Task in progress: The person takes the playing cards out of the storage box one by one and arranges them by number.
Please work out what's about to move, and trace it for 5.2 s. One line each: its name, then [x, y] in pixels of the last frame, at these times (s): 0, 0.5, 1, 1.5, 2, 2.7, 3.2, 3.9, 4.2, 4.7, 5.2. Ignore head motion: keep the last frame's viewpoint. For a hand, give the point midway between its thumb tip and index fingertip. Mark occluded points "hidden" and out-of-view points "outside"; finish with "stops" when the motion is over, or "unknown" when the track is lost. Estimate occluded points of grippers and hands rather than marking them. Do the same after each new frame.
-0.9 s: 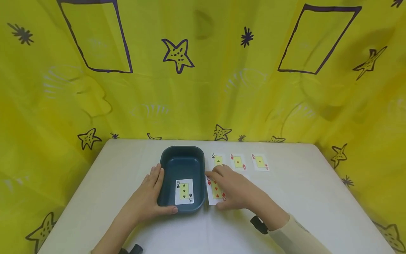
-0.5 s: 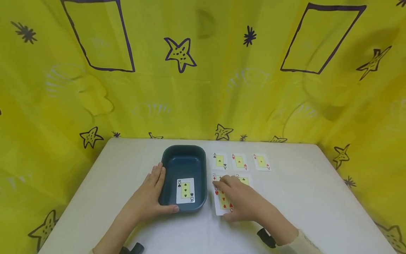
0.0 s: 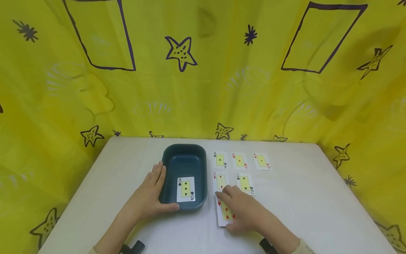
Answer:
three of spades playing card: [186, 189] [186, 189] [186, 189] [186, 189] [186, 189] [185, 190] [184, 186] [192, 179] [202, 178] [219, 185] [237, 197]
right hand: [223, 211] [220, 208] [205, 195] [186, 185] [185, 191] [184, 191] [181, 186] [191, 178] [200, 179] [217, 186] [236, 198]

